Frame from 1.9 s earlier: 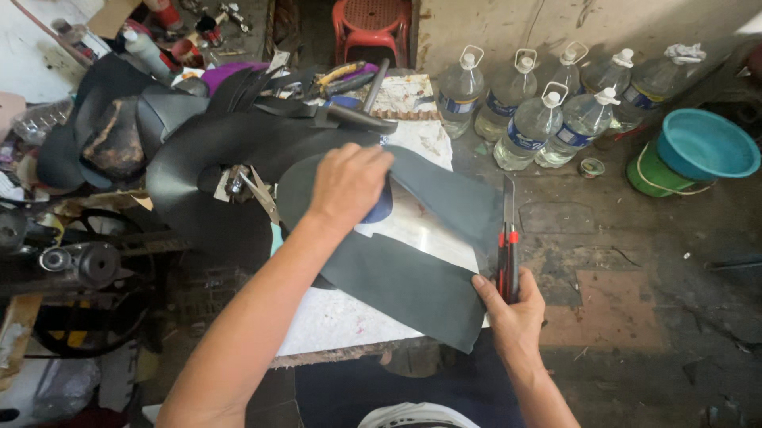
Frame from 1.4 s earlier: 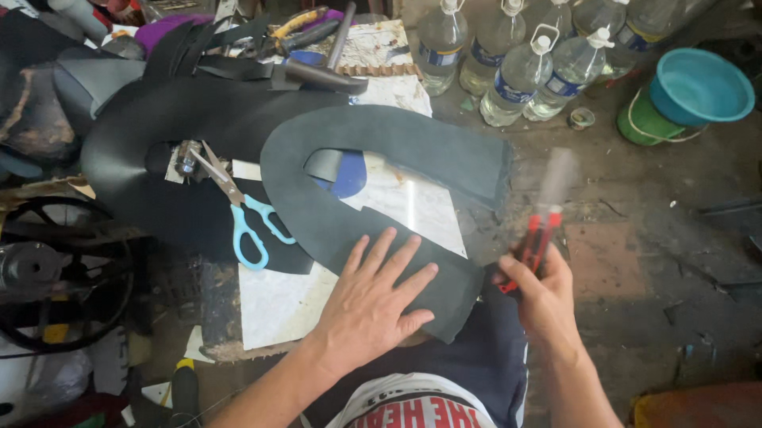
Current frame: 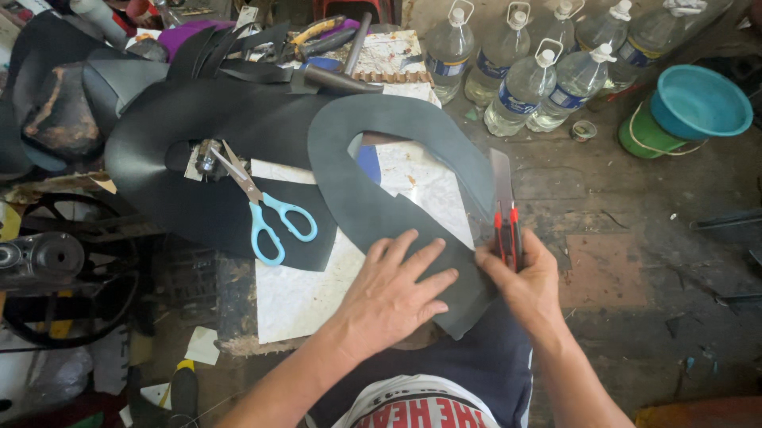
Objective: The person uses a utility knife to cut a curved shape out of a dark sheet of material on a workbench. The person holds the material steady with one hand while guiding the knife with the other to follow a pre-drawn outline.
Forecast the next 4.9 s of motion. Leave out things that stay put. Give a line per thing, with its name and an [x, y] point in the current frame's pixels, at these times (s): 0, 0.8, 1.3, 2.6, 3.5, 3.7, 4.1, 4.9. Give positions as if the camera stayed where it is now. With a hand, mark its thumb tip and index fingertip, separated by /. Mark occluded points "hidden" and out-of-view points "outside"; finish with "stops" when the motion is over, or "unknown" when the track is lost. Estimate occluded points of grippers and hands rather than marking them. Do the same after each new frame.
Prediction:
red and black utility knife: [506, 219] [500, 272] [507, 276] [504, 272] [503, 269] [503, 266] [498, 262] [501, 238]
left hand: [448, 308]/[455, 273] [443, 296]/[469, 277] stops
right hand: [475, 257]/[487, 245] [502, 287]/[535, 288] [508, 289]/[541, 290] [501, 284]/[537, 284] [503, 281]/[541, 284] [501, 279]/[541, 281] [496, 273]/[527, 269] [502, 248]/[540, 255]

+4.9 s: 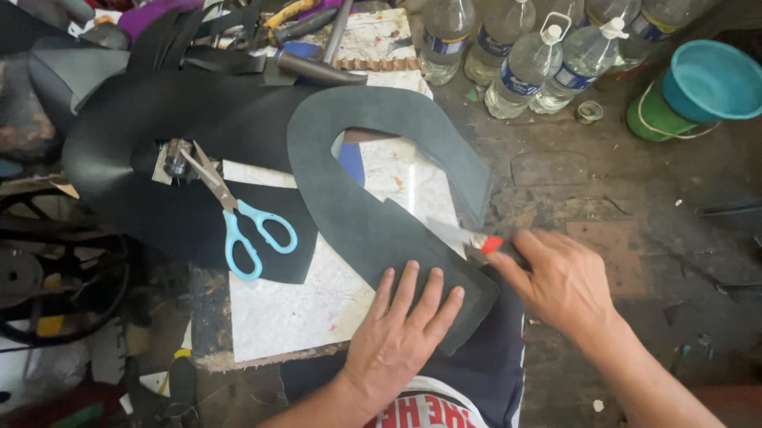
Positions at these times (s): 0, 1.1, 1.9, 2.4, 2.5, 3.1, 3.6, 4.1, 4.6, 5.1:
red and black utility knife: [491, 245] [498, 282] [493, 277] [489, 271] [495, 273] [493, 228] [500, 284] [492, 278] [502, 281] [487, 269]
left hand: [434, 313]/[459, 290] [449, 307]/[466, 286] [449, 307]/[466, 288] [448, 306]/[465, 288] [449, 309]/[465, 289] [447, 300]/[463, 290] [442, 299]/[457, 284] [444, 300]/[459, 284] [444, 303]/[460, 285] [448, 297]/[460, 285]
right hand: [491, 256]/[532, 264] [497, 295]/[540, 299] [489, 290]/[529, 290] [487, 285]/[528, 286] [493, 285]/[536, 289] [494, 240]/[535, 250] [501, 296]/[540, 297] [491, 290]/[525, 287] [501, 293]/[542, 296] [486, 280]/[528, 285]

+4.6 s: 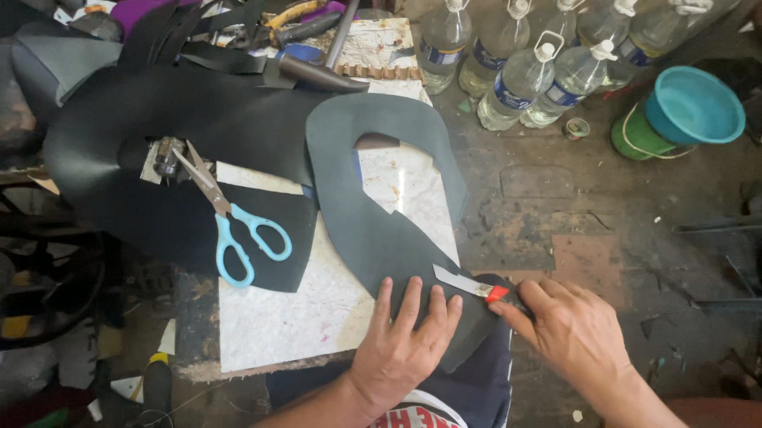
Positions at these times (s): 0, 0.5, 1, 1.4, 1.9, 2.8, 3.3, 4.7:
dark gray U-shaped leather piece: [355, 219] [354, 218] [354, 218] [356, 220] [357, 219] [370, 223] stops
red and black utility knife: [497, 294] [482, 281] [488, 285] [490, 281] [474, 219] [488, 288] [493, 293] [489, 282]
right hand: [495, 306]/[536, 310] [481, 292]/[522, 299] [488, 298]/[526, 300] [488, 294]/[530, 299] [474, 229]/[515, 240] [487, 301]/[519, 303] [492, 305]/[535, 313] [487, 293]/[531, 302]

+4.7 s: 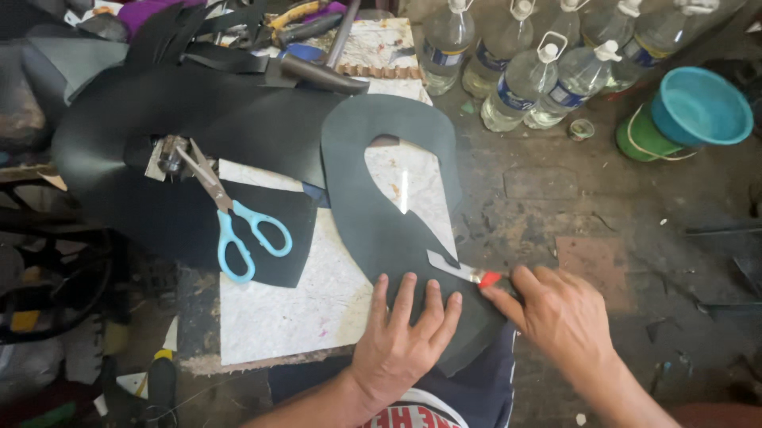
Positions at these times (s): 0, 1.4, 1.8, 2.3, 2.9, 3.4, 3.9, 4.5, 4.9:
red and black utility knife: [488, 279] [489, 285] [486, 282] [473, 273] [483, 274] [477, 268] [473, 260] [492, 289] [492, 289]
right hand: [486, 290]/[530, 300] [490, 296]/[529, 303] [484, 293]/[518, 294] [472, 283]/[513, 294] [482, 286]/[524, 296] [477, 283]/[515, 289] [472, 273]/[514, 283] [492, 302]/[530, 311] [492, 303]/[521, 301]

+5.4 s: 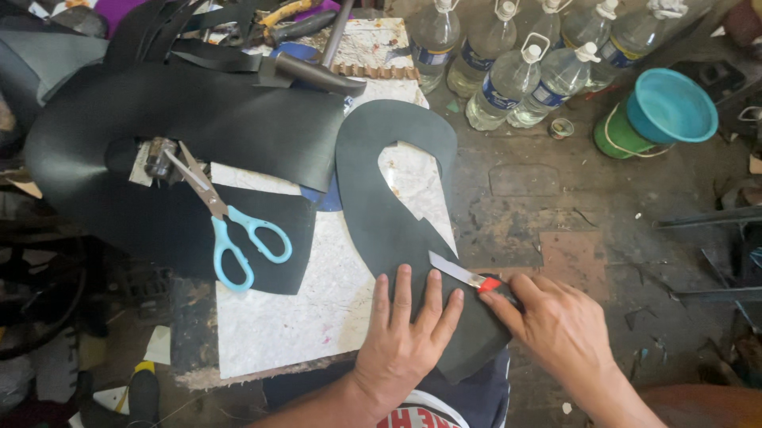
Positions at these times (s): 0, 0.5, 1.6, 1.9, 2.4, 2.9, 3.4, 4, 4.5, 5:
red and black utility knife: [488, 285] [479, 279] [480, 270] [473, 239] [495, 289] [486, 282] [481, 277] [476, 270] [484, 272] [475, 264]
right hand: [487, 297]/[518, 295] [476, 292]/[512, 299] [477, 281]/[519, 295] [471, 253]/[509, 261] [495, 300]/[526, 306] [486, 293]/[522, 302] [478, 291]/[518, 299] [475, 279]/[516, 293] [483, 285]/[524, 295] [473, 275]/[514, 287]

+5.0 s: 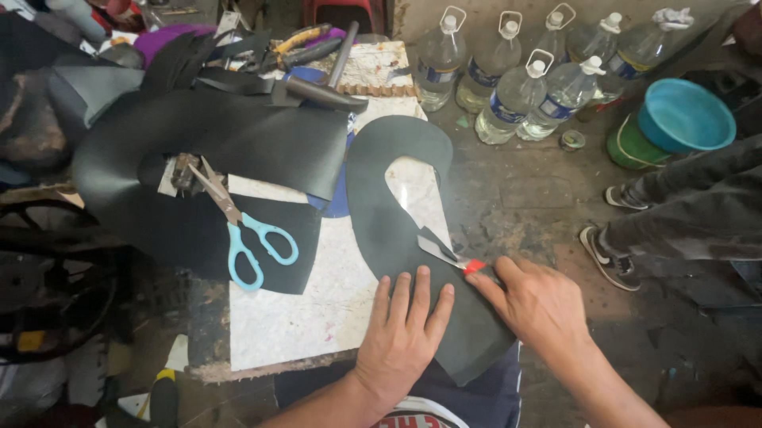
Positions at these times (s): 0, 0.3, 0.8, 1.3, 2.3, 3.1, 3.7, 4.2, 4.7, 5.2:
dark gray U-shaped leather piece: [385, 229] [386, 230] [390, 232] [396, 231] [393, 226] [393, 226] [392, 228] [392, 226] [400, 234] [398, 232]
red and black utility knife: [474, 267] [471, 260] [487, 232] [490, 294] [481, 284] [486, 286] [476, 271] [485, 253] [487, 298] [477, 287]
left hand: [430, 308]/[448, 288] [432, 309]/[450, 288] [429, 316]/[451, 290] [423, 314]/[452, 286] [423, 309]/[449, 284] [424, 310]/[450, 286] [425, 312]/[449, 287] [410, 344]/[439, 278] [421, 311]/[445, 283] [423, 312]/[445, 284]
right hand: [472, 278]/[512, 289] [470, 270]/[509, 280] [484, 244]/[522, 259] [489, 307]/[525, 315] [478, 296]/[512, 304] [485, 296]/[521, 309] [473, 283]/[513, 295] [486, 266]/[523, 281] [488, 311]/[527, 322] [474, 298]/[511, 308]

